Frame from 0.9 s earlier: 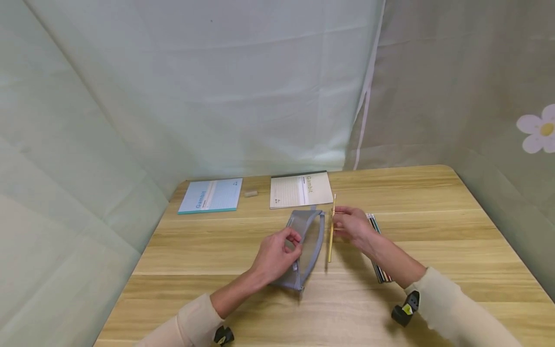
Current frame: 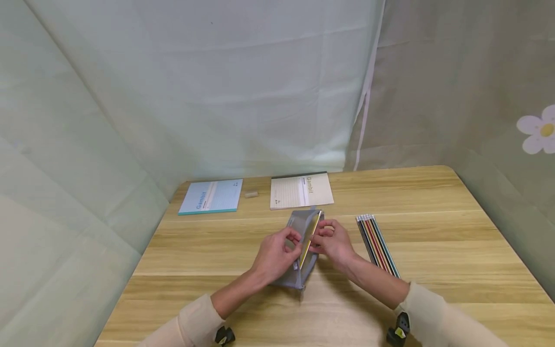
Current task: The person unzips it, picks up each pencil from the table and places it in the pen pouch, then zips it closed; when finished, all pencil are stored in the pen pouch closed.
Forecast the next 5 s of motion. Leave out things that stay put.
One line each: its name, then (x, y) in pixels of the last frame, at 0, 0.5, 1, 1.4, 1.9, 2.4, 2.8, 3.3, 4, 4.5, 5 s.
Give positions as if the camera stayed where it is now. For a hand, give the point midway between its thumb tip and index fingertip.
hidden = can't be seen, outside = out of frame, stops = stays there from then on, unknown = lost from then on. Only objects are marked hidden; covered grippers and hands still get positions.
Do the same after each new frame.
teal pencil: (387, 248) (387, 248) (387, 248) (387, 248) (387, 248) (387, 248) (387, 248) (390, 247) (388, 244) (392, 240) (368, 237)
right hand: (305, 232) (301, 235) (310, 230) (329, 222) (358, 221) (371, 230) (373, 233) (373, 234) (376, 232) (375, 223) (357, 220)

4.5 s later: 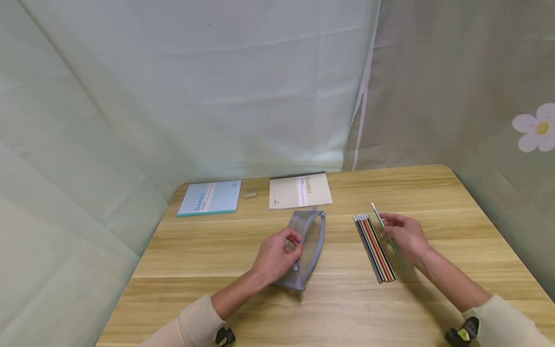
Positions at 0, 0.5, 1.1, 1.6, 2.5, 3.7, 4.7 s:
teal pencil: (389, 238) (366, 235) (331, 239) (316, 240) (313, 241) hidden hidden
right hand: (374, 223) (356, 219) (323, 224) (310, 225) (308, 228) (302, 234) (361, 223)

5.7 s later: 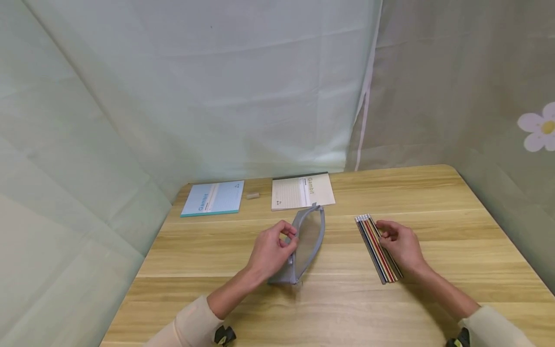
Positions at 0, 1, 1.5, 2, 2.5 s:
black striped pencil: (386, 248) (387, 240) (382, 235) (353, 225) (326, 226)
right hand: (370, 232) (371, 227) (369, 219) (346, 210) (320, 213)

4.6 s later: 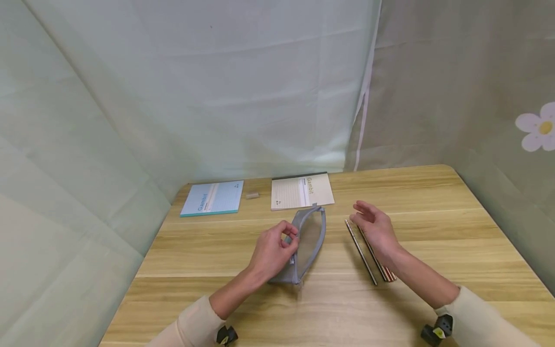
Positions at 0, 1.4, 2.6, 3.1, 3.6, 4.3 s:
yellow pencil: (377, 245) (377, 245) (379, 238) (381, 240) (358, 244) (322, 232)
right hand: (345, 209) (363, 229) (365, 230) (361, 223) (345, 222) (321, 214)

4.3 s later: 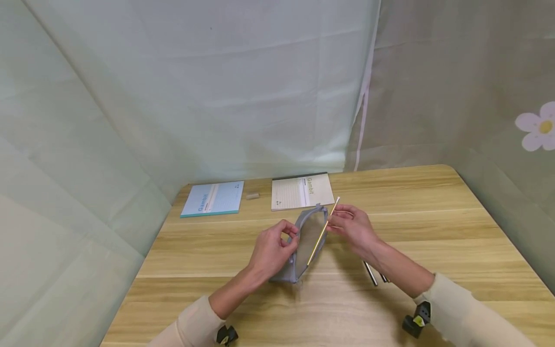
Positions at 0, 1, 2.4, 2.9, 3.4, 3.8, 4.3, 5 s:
yellow pencil: (323, 231) (311, 240) hidden hidden hidden hidden hidden hidden
right hand: (322, 214) (307, 227) (320, 217) (345, 209) (358, 223) (360, 233) stops

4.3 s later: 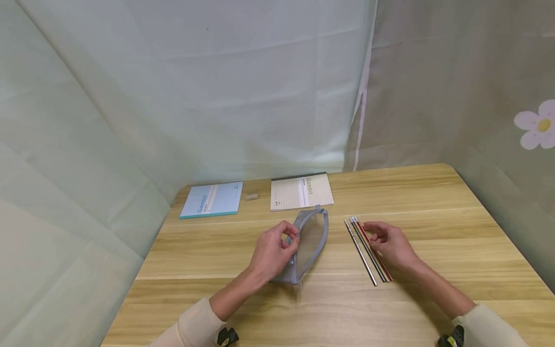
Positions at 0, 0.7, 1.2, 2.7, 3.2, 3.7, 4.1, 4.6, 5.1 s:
red pencil: (376, 249) (371, 242) (379, 241) (332, 230) (317, 233) (309, 241) (305, 243) hidden hidden
right hand: (359, 236) (359, 236) (359, 230) (327, 216) (314, 222) (304, 234) (300, 234) (314, 219) (345, 211)

